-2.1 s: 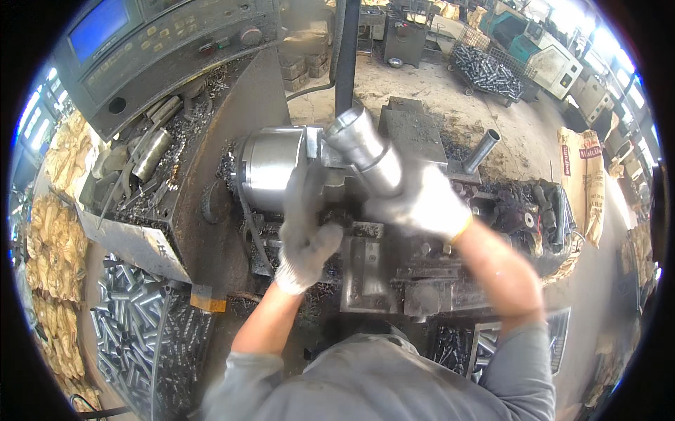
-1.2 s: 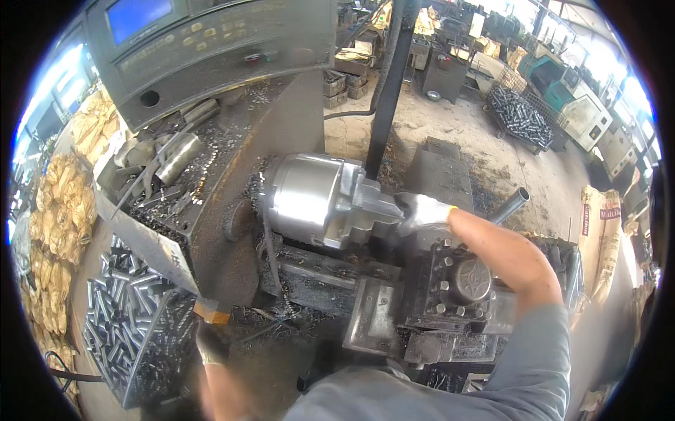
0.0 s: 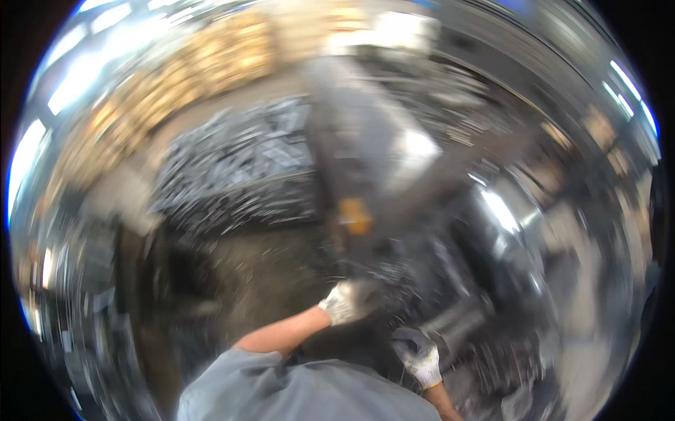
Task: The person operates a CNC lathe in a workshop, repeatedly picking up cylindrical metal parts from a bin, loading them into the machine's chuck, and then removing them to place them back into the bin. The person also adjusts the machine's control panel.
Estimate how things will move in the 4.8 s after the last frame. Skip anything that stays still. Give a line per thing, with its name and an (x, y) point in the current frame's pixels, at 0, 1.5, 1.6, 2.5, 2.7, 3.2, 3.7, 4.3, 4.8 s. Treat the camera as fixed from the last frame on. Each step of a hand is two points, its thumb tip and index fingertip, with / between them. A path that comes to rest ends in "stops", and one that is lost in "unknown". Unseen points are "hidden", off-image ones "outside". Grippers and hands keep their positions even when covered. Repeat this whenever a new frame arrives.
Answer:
flared steel tube: hidden (237, 178) (240, 174) (199, 156) (185, 172) (167, 322) outside (120, 415) (120, 415)
flared steel tube: hidden hidden hidden hidden (238, 161) (192, 177) (111, 371) (115, 390) (115, 390)
left hand: (377, 302)/(377, 293) (197, 238)/(190, 235) (201, 206)/(190, 201) (216, 181)/(216, 165) (198, 191)/(204, 191) (195, 332)/(191, 341) (152, 411)/(150, 418) outside outside
right hand: (395, 343)/(397, 333) (243, 188)/(247, 184) (247, 186)/(251, 184) (208, 168)/(211, 164) (234, 163)/(240, 161) (199, 186)/(200, 182) (115, 364)/(110, 357) (89, 386)/(86, 391) (105, 398)/(104, 397)

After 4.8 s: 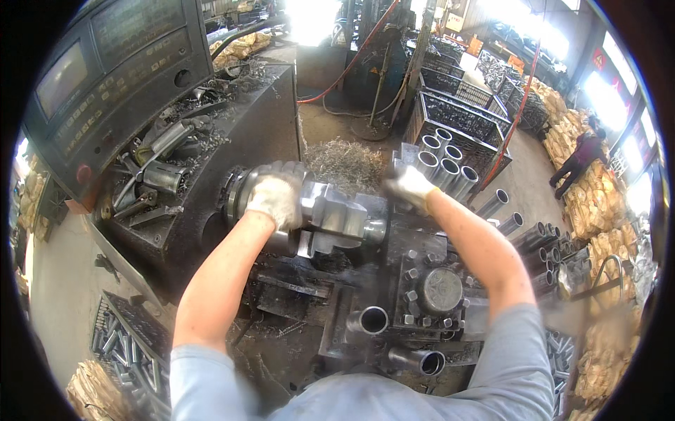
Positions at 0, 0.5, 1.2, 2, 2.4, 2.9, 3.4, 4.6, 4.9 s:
flared steel tube: (417, 361) (417, 361) (417, 361) (397, 362) (302, 373) (281, 344) (385, 218) (376, 230) (376, 230)
flared steel tube: (374, 226) (373, 222) (313, 340) (432, 377) (423, 359) stops
split metal clamping sleeve: hidden hidden (335, 351) (343, 345) (343, 345) (307, 330) (396, 215) hidden hidden
left hand: (290, 209)/(294, 173) (291, 207)/(290, 170) (327, 340)/(330, 320) (392, 365)/(386, 338) (273, 348)/(296, 340) (241, 317)/(280, 310) (268, 329)/(271, 313) (178, 327)/(175, 328) (135, 237)/(115, 216)
right hand: (390, 198)/(389, 183) (384, 241)/(382, 235) (328, 372)/(354, 324) (415, 388)/(419, 361) (393, 375)/(401, 360) (314, 350)/(322, 331) (417, 226)/(410, 197) (445, 248)/(449, 218) (497, 314)/(502, 302)

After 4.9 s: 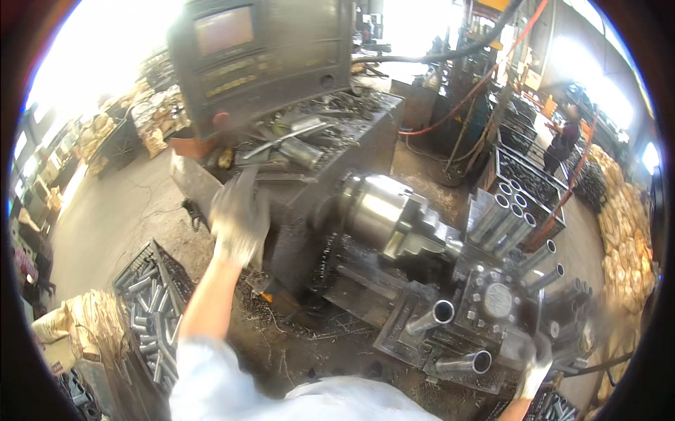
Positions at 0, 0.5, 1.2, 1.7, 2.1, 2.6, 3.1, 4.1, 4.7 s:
flared steel tube: (464, 363) (464, 363) outside hidden hidden hidden hidden hidden hidden
left hand: (254, 190)/(244, 165) (323, 280)/(323, 264) outside outside unknown
right hand: (529, 342)/(534, 334) (472, 385)/(486, 367) outside/(304, 416) unknown

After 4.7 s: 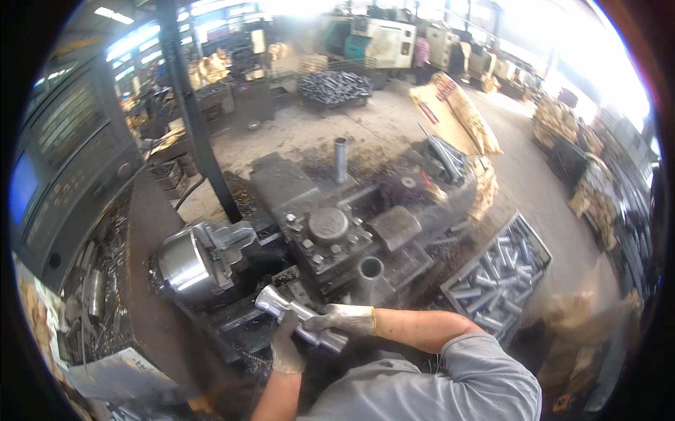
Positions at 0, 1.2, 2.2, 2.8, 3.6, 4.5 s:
flared steel tube: (368, 278) (366, 280) (241, 243) (269, 231) (247, 232) hidden
split metal clamping sleeve: (306, 322) (310, 349) (262, 248) hidden hidden hidden
left hand: (293, 314)/(298, 298) (299, 338)/(314, 334) (235, 309)/(221, 279) (224, 420)/(230, 415) (182, 388)/(162, 382) outside
right hand: (306, 325)/(310, 331) (373, 294)/(374, 271) (270, 266)/(250, 227) (284, 239)/(275, 227) (327, 255)/(309, 244) (325, 385)/(313, 385)

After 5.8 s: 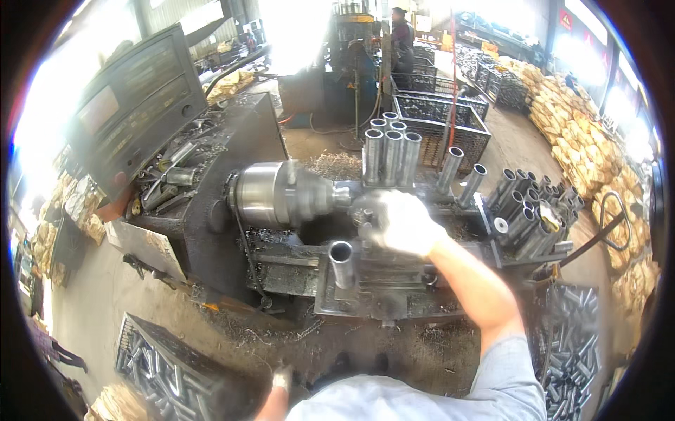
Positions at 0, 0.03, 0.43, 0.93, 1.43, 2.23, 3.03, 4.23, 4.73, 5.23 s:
flared steel tube: (342, 264) (342, 264) (342, 264) (342, 264) (342, 264) (342, 264) (332, 253) (338, 155) (347, 196) (347, 199)
flared steel tube: (343, 194) (343, 194) (343, 194) (343, 194) (346, 196) (326, 301) (399, 296) stops
split metal clamping sleeve: hidden hidden hidden hidden hidden (327, 305) (333, 301) (359, 175) hidden hidden
left hand: (291, 367)/(289, 368) (295, 372)/(291, 371) (291, 393)/(288, 389) (288, 368)/(286, 371) (292, 384)/(290, 385) (321, 288)/(326, 287) (352, 263)/(334, 236) (308, 220)/(299, 212) (294, 316)/(292, 311) (198, 323)/(210, 326)
right hand: (368, 236)/(365, 215) (359, 222)/(358, 202) (348, 216)/(347, 212) (346, 202)/(354, 195) (360, 214)/(362, 202) (333, 332)/(342, 327) (393, 327)/(402, 316) (352, 205)/(355, 169) (364, 215)/(365, 202) (359, 216)/(359, 205)

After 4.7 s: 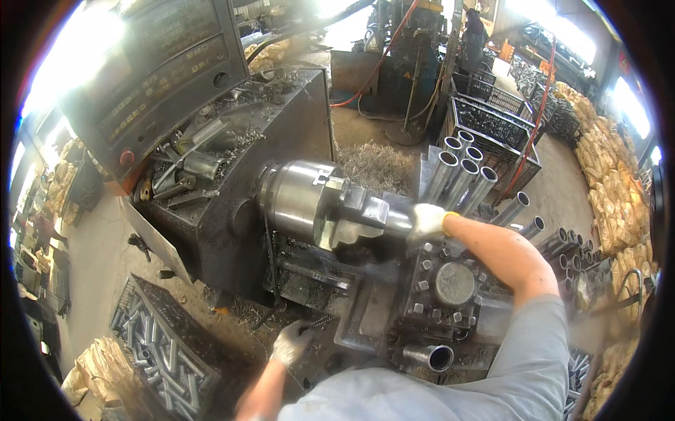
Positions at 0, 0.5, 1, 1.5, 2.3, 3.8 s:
left hand: (309, 332)/(307, 325) (203, 311)/(215, 318) (206, 307)/(213, 311) (168, 148)/(153, 117) (318, 413)/(314, 408) outside
right hand: (411, 245)/(413, 227) (404, 243)/(406, 228) (418, 223)/(423, 193) (502, 345)/(509, 330) (417, 353)/(416, 354) unknown

